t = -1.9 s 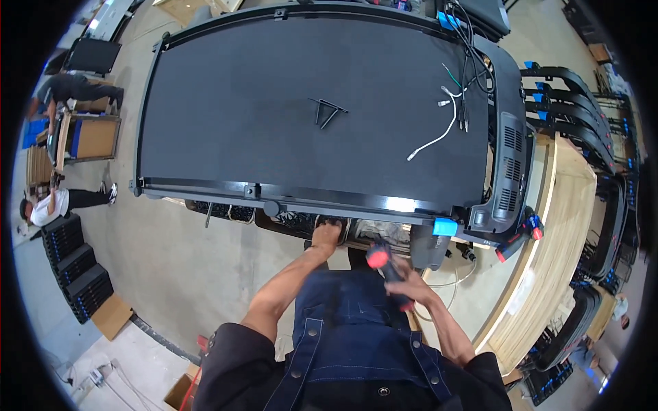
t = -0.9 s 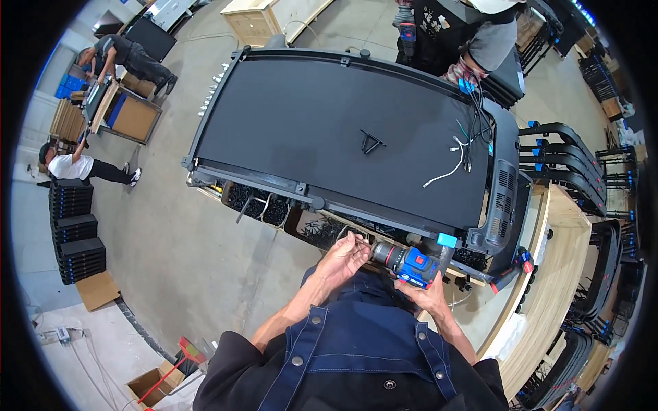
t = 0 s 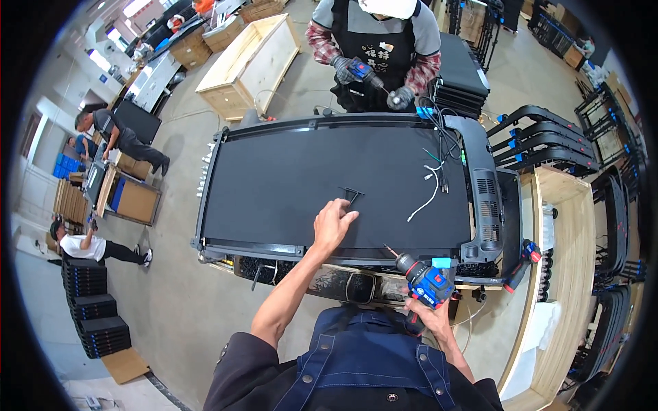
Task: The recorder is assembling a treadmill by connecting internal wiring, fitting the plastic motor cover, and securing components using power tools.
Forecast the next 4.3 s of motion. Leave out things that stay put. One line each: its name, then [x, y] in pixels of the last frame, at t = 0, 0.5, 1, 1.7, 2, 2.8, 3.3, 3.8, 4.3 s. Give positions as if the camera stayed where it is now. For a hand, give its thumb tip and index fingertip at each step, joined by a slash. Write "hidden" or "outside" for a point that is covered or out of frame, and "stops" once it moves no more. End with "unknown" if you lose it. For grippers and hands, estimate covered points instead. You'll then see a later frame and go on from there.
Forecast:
blue and red cordless drill: [428, 281] [440, 291] [446, 287] [458, 288] [462, 292] [463, 267] [453, 255] [447, 260] [441, 251]
small black bracket: [353, 200] [353, 215] [349, 212] [366, 220] [395, 250] hidden hidden hidden hidden
small black screw: [388, 247] [406, 251] [411, 251] [427, 251] [433, 251] hidden hidden hidden hidden
left hand: [351, 210]/[344, 206] [352, 216]/[352, 215] [348, 216]/[346, 213] [359, 224]/[356, 222] [390, 251]/[385, 249] [413, 246]/[415, 239] [414, 245]/[415, 241] [416, 246]/[415, 244] [413, 251]/[415, 244]
right hand: [408, 301]/[413, 282] [419, 306]/[427, 288] [428, 303]/[433, 285] [440, 304]/[444, 287] [444, 305]/[449, 288] [461, 285]/[465, 274] [461, 272]/[464, 266] [456, 275]/[459, 263] [452, 269]/[453, 257]

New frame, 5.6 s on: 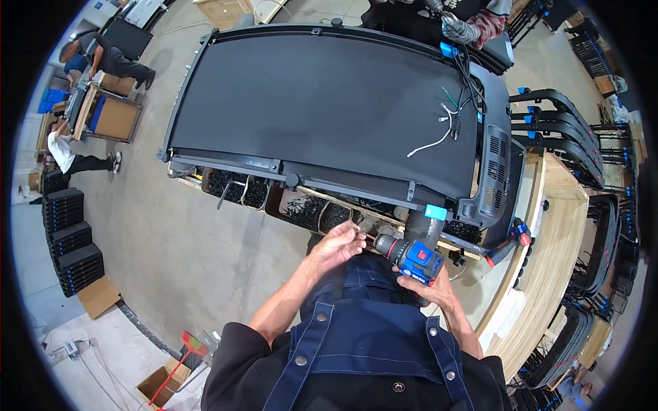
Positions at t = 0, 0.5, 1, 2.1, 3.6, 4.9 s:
blue and red cordless drill: [416, 260] [429, 258] [445, 208] [413, 247] hidden hidden
assembled black treadmill base with motor cover: [339, 111] [339, 111] [339, 111] [331, 111] [288, 136] [123, 165]
small black screw: [362, 233] [376, 230] hidden hidden hidden hidden
left hand: [351, 229]/[355, 227] [367, 225]/[371, 224] [416, 211]/[425, 219] [285, 194]/[275, 166] [219, 132]/[192, 127] [69, 226]/[75, 228]
right hand: [400, 281]/[403, 263] [406, 280]/[410, 263] [447, 247]/[452, 229] [418, 273]/[422, 252] [356, 113]/[327, 106] [108, 132]/[108, 135]

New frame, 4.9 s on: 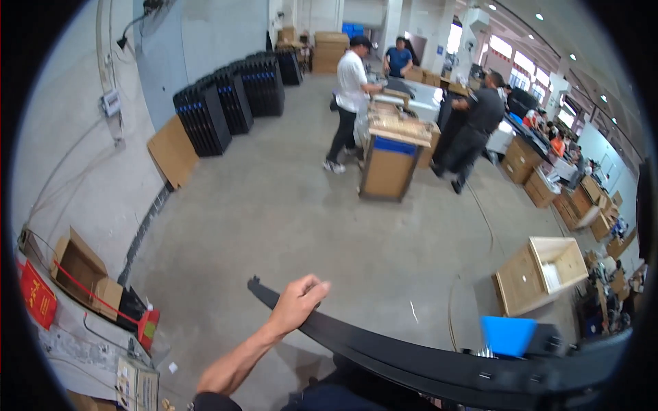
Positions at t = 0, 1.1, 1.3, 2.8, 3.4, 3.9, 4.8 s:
assembled black treadmill base with motor cover: [432, 365] [398, 189] [404, 187] [404, 174] stops
left hand: [327, 286]/[322, 298] [352, 186]/[351, 188] [359, 186]/[359, 188] [364, 256]/[359, 260] [359, 336]/[355, 334] outside outside
right hand: [470, 315]/[459, 302] [448, 165]/[438, 171] [446, 168]/[438, 171] [331, 285]/[325, 290] [293, 368]/[291, 366] outside outside

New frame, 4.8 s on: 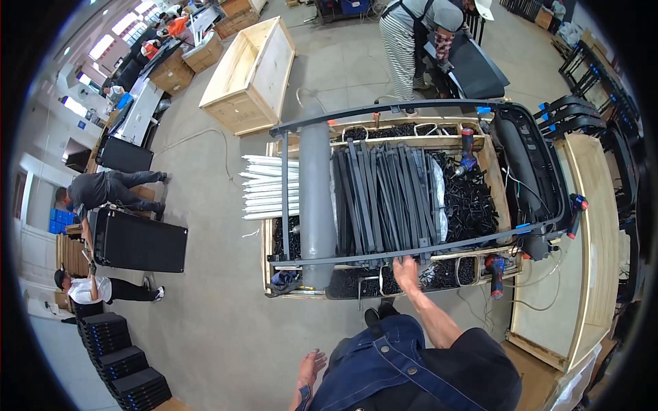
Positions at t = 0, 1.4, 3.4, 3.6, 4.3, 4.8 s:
long black support bar: hidden [468, 276] [417, 200] [424, 210] hidden hidden
running deck board with black belt: [475, 68] [475, 68] [417, 154] [420, 159] [408, 165] [401, 182]
left hand: [315, 351]/[318, 351] [460, 239]/[459, 213] [339, 174]/[347, 173] [347, 204]/[353, 202] [337, 230]/[348, 227] [333, 245]/[337, 250]
right hand: [396, 258]/[400, 256] [480, 358]/[475, 358] [416, 206]/[419, 191] [413, 211]/[416, 201] [549, 189]/[543, 195] [541, 206]/[541, 223]

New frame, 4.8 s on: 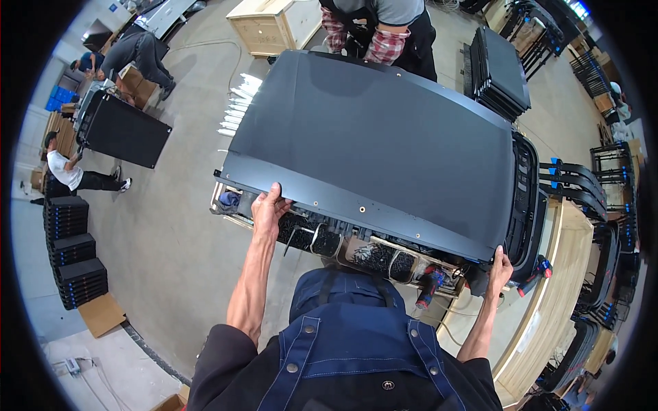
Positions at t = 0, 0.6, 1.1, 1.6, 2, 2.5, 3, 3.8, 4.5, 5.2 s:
running deck board with black belt: [372, 152] [378, 147] [396, 164] [375, 150] stops
black pneumatic screwdriver with air hose: hidden hidden [492, 292] [492, 292] [490, 299] [529, 326] [512, 364] [427, 256] [430, 249] [370, 199]
black deck bolt: hidden hidden hidden hidden hidden hidden hidden [355, 259] [373, 248] [345, 213]
left hand: [274, 183]/[278, 190] [261, 187]/[281, 189] [260, 177]/[273, 172] [255, 205]/[271, 214] [316, 286]/[308, 290] [279, 240]/[276, 240] [287, 223]/[285, 220] [345, 262]/[352, 255] [367, 249]/[369, 246] [354, 216]/[368, 230]
right hand: [501, 246]/[494, 262] [497, 256]/[492, 267] [489, 256]/[489, 259] [480, 296]/[487, 300] [476, 295]/[478, 294] [533, 329]/[531, 331] [544, 376]/[558, 345] [453, 236]/[456, 219] [445, 232]/[458, 215] [370, 198]/[382, 176]

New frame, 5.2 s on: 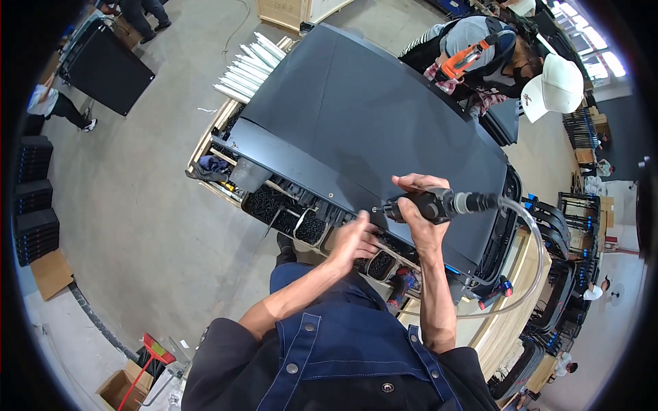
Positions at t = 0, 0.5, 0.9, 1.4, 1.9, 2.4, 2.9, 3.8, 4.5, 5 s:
black pneumatic screwdriver with air hose: [430, 207] [413, 210] [419, 220] [415, 216] [415, 216] [415, 216] [415, 216] [424, 216] [424, 211] [418, 211]
flat metal wrench: [272, 223] [272, 223] [279, 221] [287, 219] [280, 282] [334, 298] [363, 281] [361, 245] stops
left hand: [363, 212]/[371, 227] [328, 193]/[329, 199] [296, 215]/[290, 211] [280, 225]/[282, 217] [296, 248]/[297, 248] [340, 266]/[339, 260] [368, 278]/[362, 272] [375, 210]/[377, 213] [371, 215]/[368, 211] [375, 212]/[374, 204]
right hand: [403, 201]/[422, 182] [386, 211]/[399, 188] [385, 232]/[403, 214] [309, 238]/[310, 231] [315, 241]/[314, 238] [356, 268]/[353, 262] [377, 276]/[371, 271] [392, 233]/[416, 182] [397, 223]/[415, 198] [397, 226]/[415, 200]

